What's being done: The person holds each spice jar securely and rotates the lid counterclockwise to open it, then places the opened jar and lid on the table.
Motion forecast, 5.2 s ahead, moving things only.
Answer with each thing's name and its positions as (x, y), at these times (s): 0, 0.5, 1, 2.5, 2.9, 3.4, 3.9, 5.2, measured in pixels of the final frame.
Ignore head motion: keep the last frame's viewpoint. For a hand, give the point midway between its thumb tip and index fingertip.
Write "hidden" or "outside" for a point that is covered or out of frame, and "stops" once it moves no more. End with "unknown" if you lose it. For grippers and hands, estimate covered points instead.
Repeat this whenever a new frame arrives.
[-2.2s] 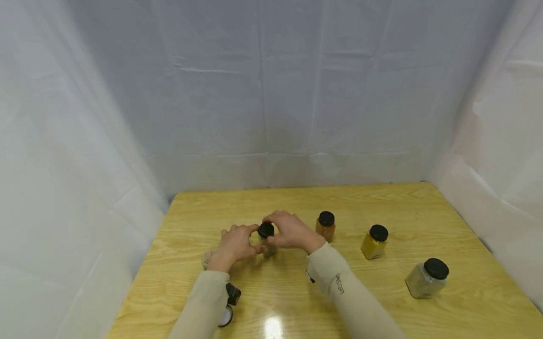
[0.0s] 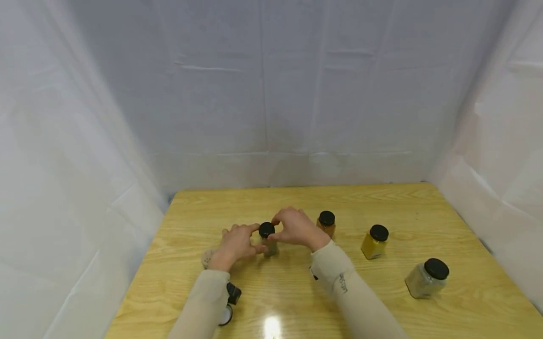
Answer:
small black jar lid with white lining: (266, 230) (267, 229) (267, 229) (268, 229) (268, 230) (267, 229) (268, 230) (272, 240)

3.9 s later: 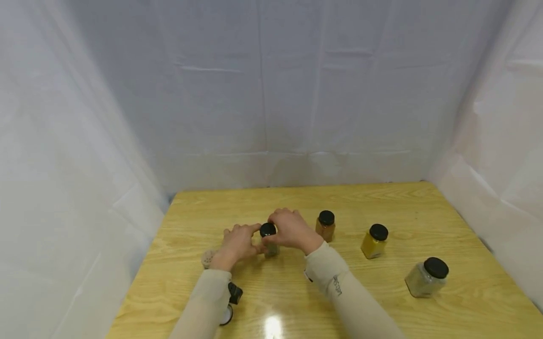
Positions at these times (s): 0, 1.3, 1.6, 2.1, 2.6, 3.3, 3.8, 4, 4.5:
small black jar lid with white lining: (268, 230) (272, 240) (272, 249) (277, 265) (276, 278) (277, 285) stops
left hand: (259, 234) (258, 235) (258, 235) (259, 236) (259, 235) (259, 236) (262, 231) (268, 226) (283, 221)
right hand: (259, 232) (261, 240) (263, 247) (268, 263) (268, 275) (270, 280) (272, 273) (277, 264) (292, 250)

